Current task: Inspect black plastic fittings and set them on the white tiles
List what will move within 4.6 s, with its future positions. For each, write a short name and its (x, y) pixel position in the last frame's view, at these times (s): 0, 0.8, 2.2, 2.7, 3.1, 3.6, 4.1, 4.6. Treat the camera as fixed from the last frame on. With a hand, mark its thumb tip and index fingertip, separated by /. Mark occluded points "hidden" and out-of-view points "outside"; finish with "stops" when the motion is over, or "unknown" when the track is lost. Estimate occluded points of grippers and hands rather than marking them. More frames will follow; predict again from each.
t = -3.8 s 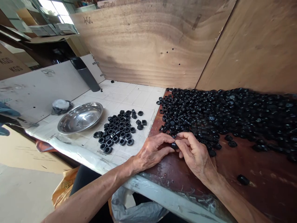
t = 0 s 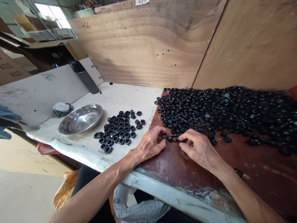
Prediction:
black plastic fitting: (164, 136) (172, 137) (171, 135) (172, 136) (154, 136) (138, 137) stops
left hand: (164, 140)/(167, 133) (174, 141)/(172, 135) (172, 139)/(171, 132) (172, 141)/(172, 134) (147, 141)/(151, 140) (170, 142)/(172, 136) (175, 142)/(174, 135) (175, 141)/(171, 133)
right hand: (182, 143)/(179, 142) (175, 140)/(176, 135) (175, 141)/(177, 145) (175, 140)/(174, 139) (181, 140)/(184, 144) (197, 147)/(191, 144) (187, 143)/(185, 140) (177, 140)/(176, 135)

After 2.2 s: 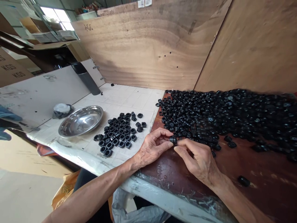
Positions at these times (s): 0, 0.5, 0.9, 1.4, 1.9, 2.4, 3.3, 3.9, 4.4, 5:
black plastic fitting: (173, 141) (174, 142) (158, 142) (139, 142) stops
black plastic fitting: hidden hidden hidden (171, 142) (173, 142) (175, 141) (176, 142) (176, 145) (177, 145) (176, 142)
left hand: (174, 144)/(173, 136) (174, 146)/(174, 139) (147, 145)/(152, 144) (171, 146)/(174, 140) (177, 147)/(176, 140) (177, 147)/(173, 138) (178, 148)/(176, 139) (177, 150)/(178, 141) (177, 150)/(178, 141) (177, 147)/(176, 139)
right hand: (178, 146)/(179, 150) (177, 145)/(176, 144) (183, 144)/(187, 149) (199, 152)/(194, 148) (189, 148)/(188, 145) (179, 145)/(178, 139) (181, 145)/(179, 141) (178, 144)/(178, 144) (180, 142)/(180, 137) (183, 142)/(185, 153)

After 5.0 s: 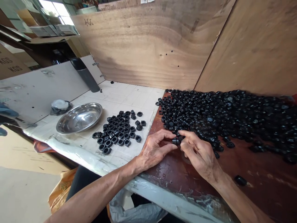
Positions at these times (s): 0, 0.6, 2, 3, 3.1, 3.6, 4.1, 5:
black plastic fitting: (176, 141) (175, 142) (126, 145) stops
black plastic fitting: hidden hidden (180, 143) (180, 137) (180, 138) (180, 138) (180, 139) (182, 137)
left hand: (177, 146)/(176, 138) (176, 146)/(176, 139) (177, 148)/(182, 141) (181, 144)/(180, 135) stops
right hand: (183, 141)/(185, 152) (177, 144)/(177, 143) (184, 144)/(180, 139) (184, 140)/(183, 135) (184, 140)/(184, 133) (184, 140)/(183, 138) (183, 140)/(183, 138) (190, 135)/(191, 148)

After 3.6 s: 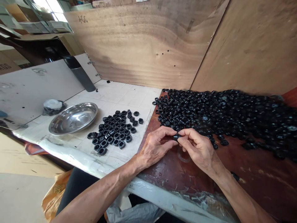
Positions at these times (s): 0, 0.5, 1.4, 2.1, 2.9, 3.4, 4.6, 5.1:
black plastic fitting: (176, 138) (176, 138) (177, 136) (174, 139) (133, 135) stops
left hand: (176, 143)/(176, 135) (176, 143)/(176, 135) (177, 142)/(175, 133) (175, 143)/(176, 136) (176, 145)/(178, 141) (178, 145)/(178, 137) (180, 143)/(180, 135) (182, 144)/(182, 137)
right hand: (180, 139)/(179, 137) (178, 139)/(179, 137) (185, 134)/(186, 147) (177, 138)/(179, 142) (195, 147)/(195, 147) (190, 139)/(188, 136) (181, 137)/(181, 137) (182, 136)/(184, 139)

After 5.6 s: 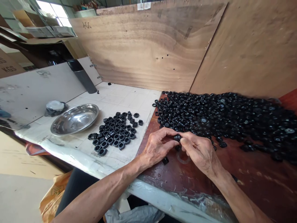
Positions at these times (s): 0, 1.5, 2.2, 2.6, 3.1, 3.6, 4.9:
black plastic fitting: (177, 138) (139, 138) (133, 140) stops
black plastic fitting: hidden hidden hidden hidden (165, 136) (174, 138) (176, 138)
left hand: (178, 143)/(178, 136) (141, 139)/(145, 137) (170, 143)/(173, 141) (161, 132)/(164, 122) (166, 139)/(168, 134) (172, 141)/(175, 134) (175, 142)/(175, 137)
right hand: (182, 136)/(182, 144) (166, 165)/(166, 164) (181, 145)/(183, 146) (169, 156)/(163, 150) (179, 146)/(176, 143) (177, 139)/(174, 136) (185, 133)/(185, 147)

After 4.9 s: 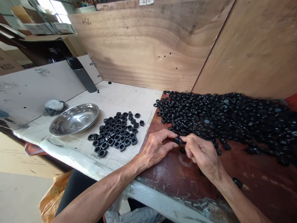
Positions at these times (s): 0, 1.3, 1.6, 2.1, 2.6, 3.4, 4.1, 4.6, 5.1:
black plastic fitting: (179, 141) (178, 139) (180, 139) (152, 139) (147, 133) stops
black plastic fitting: hidden hidden hidden (169, 139) (169, 140) (174, 141) (177, 143) (178, 140) (177, 140)
left hand: (178, 144)/(178, 140) (180, 144)/(179, 137) (182, 145)/(181, 138) (153, 141)/(156, 140) (169, 142)/(169, 139) (178, 148)/(172, 136) (179, 149)/(178, 140) (177, 145)/(178, 137) (177, 145)/(176, 138)
right hand: (189, 136)/(189, 150) (181, 141)/(182, 144) (182, 137)/(183, 146) (184, 145)/(187, 147) (180, 150)/(181, 152) (179, 144)/(178, 141) (182, 141)/(180, 141) (184, 140)/(183, 153) (180, 142)/(178, 141)

